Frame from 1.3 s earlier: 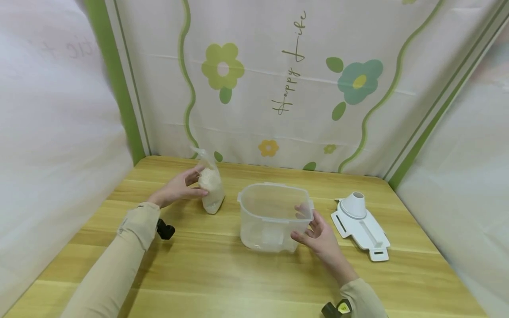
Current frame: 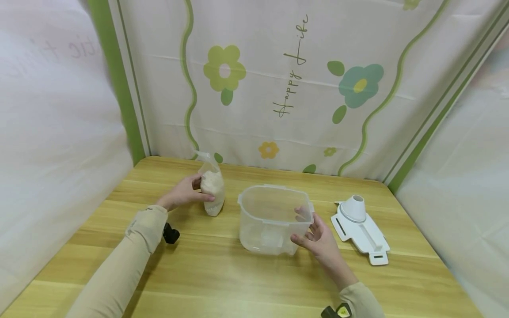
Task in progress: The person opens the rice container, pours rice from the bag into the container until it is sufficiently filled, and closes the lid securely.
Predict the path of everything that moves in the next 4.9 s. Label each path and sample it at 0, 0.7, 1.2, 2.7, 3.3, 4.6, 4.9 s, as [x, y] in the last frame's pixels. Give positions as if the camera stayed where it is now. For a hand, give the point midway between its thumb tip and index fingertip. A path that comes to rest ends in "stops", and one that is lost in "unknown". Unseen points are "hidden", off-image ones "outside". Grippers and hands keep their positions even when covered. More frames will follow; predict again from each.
clear plastic rice bag: [212, 186] [213, 188] [215, 188] [217, 190] [218, 191] [232, 177] [240, 177]
left hand: [211, 188] [214, 188] [217, 191] [218, 194] [219, 195] [230, 186] [237, 185]

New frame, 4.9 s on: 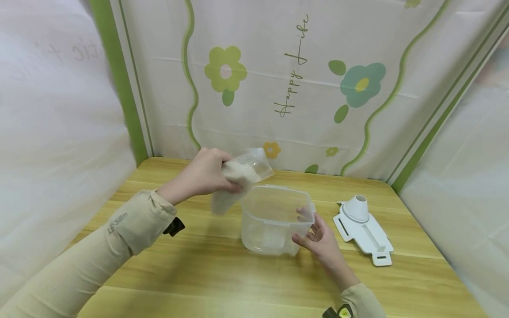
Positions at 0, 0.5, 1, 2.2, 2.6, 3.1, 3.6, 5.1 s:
clear plastic rice bag: [240, 177] [253, 179] [258, 182] [269, 196] [269, 198] [269, 199] [270, 199] [273, 202]
left hand: [237, 185] [249, 184] [253, 183] [260, 193] [261, 195] [263, 196] [263, 196] [268, 200]

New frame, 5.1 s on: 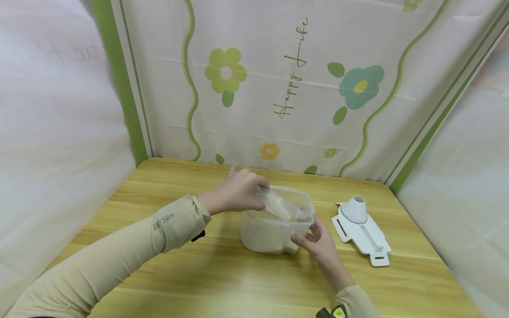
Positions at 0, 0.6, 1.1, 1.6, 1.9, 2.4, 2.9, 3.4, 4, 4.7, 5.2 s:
left hand: [267, 201] [268, 204] [268, 204] [266, 204] [266, 204] [263, 202] [262, 201] [264, 202] [260, 200] [255, 193] [258, 192]

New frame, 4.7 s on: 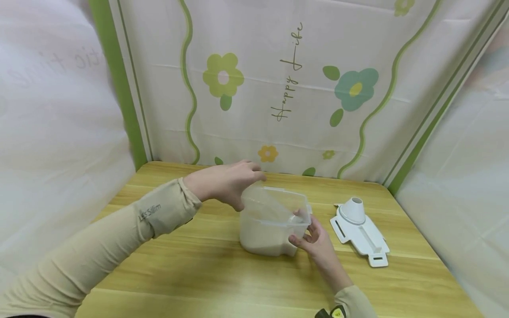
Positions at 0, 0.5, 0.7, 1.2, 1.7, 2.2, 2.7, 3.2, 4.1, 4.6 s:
left hand: [252, 194] [254, 194] [254, 192] [254, 191] [253, 189] [251, 183] [252, 181] [251, 180] stops

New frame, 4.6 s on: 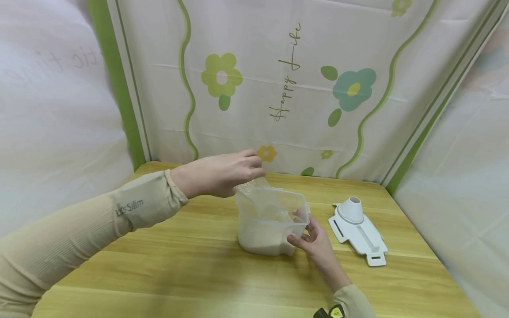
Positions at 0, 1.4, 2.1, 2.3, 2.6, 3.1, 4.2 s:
clear plastic rice bag: [258, 198] [249, 185] [238, 180] [236, 179] [230, 177] [211, 172] [179, 181]
left hand: [246, 179] [232, 180] [221, 185] [220, 186] [214, 186] [198, 184] [170, 196]

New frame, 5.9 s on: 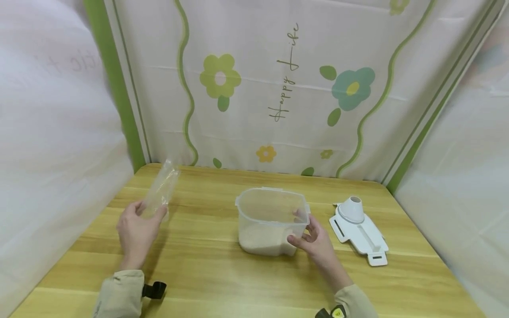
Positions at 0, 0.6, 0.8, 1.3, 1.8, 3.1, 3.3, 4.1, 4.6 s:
clear plastic rice bag: [160, 191] [158, 200] [158, 201] [160, 206] [160, 207] [159, 215] stops
left hand: [151, 205] [149, 213] [147, 214] [145, 217] [146, 217] [215, 211] [224, 215] [240, 221] [248, 223]

